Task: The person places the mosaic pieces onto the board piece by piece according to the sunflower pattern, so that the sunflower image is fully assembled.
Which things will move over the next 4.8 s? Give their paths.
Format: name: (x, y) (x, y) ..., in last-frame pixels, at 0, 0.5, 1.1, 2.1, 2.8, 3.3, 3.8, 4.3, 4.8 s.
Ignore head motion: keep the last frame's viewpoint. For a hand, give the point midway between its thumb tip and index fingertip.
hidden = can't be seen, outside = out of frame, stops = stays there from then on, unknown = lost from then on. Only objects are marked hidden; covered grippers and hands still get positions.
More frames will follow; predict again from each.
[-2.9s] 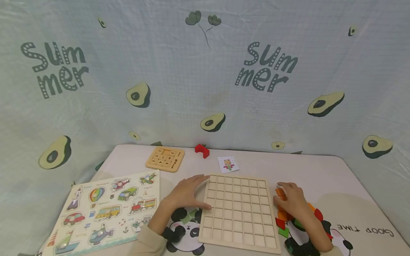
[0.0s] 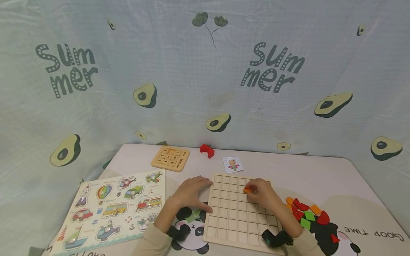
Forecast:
right hand: (244, 191) (239, 190) (239, 190) (257, 189) (280, 191) (288, 202) (289, 210) (288, 209) (287, 207)

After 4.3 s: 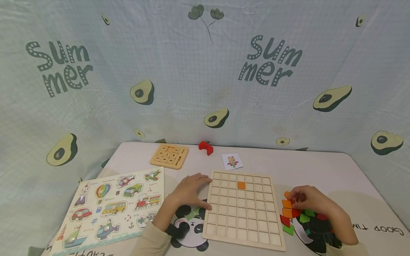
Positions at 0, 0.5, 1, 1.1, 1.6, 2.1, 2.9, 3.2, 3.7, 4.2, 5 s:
red triangle mosaic piece: (293, 202) (294, 200) (293, 199) (293, 198) (285, 195) (275, 195) (259, 190) (256, 189) (252, 188) (249, 187) (249, 186)
right hand: (287, 204) (287, 202) (286, 202) (285, 202) (278, 198) (267, 198) (252, 193) (249, 190) (247, 191) (245, 190) (245, 188)

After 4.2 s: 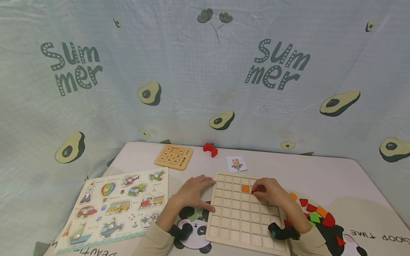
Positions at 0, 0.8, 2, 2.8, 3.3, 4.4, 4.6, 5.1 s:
red triangle mosaic piece: hidden hidden hidden (304, 215) (304, 215) (298, 209) (298, 208) (299, 203)
right hand: (250, 193) (250, 191) (271, 192) (295, 196) (295, 207) stops

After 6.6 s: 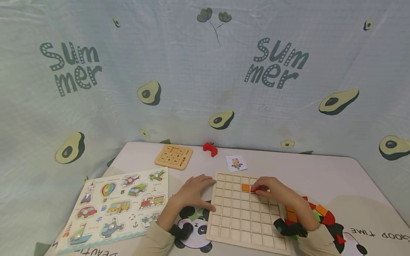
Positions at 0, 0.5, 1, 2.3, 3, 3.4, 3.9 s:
red triangle mosaic piece: (254, 190) (242, 187) (237, 187) stops
right hand: (250, 192) (238, 186) (233, 186) (234, 187) (235, 187) (243, 189) (257, 190)

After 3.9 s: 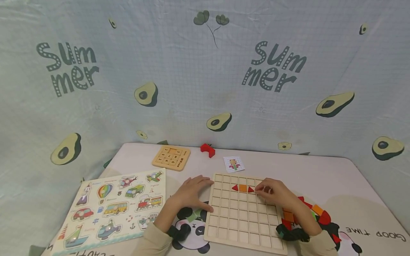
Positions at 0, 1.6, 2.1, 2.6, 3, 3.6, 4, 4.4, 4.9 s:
orange round mosaic piece: hidden (289, 195) (283, 194) (272, 194) (263, 196) (248, 200) (244, 198) stops
right hand: (254, 192) (282, 196) (277, 196) (266, 196) (257, 197) (243, 200) stops

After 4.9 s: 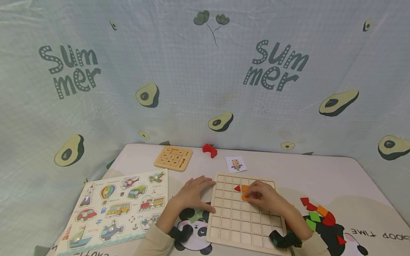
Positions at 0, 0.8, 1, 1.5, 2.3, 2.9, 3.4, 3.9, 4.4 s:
orange square mosaic piece: hidden hidden hidden (290, 208) (290, 207) (283, 203) (269, 200) (259, 200) (255, 197)
right hand: (244, 199) (263, 205) (268, 206) (280, 211) (284, 209) (277, 205) (264, 201) (253, 201) (251, 200)

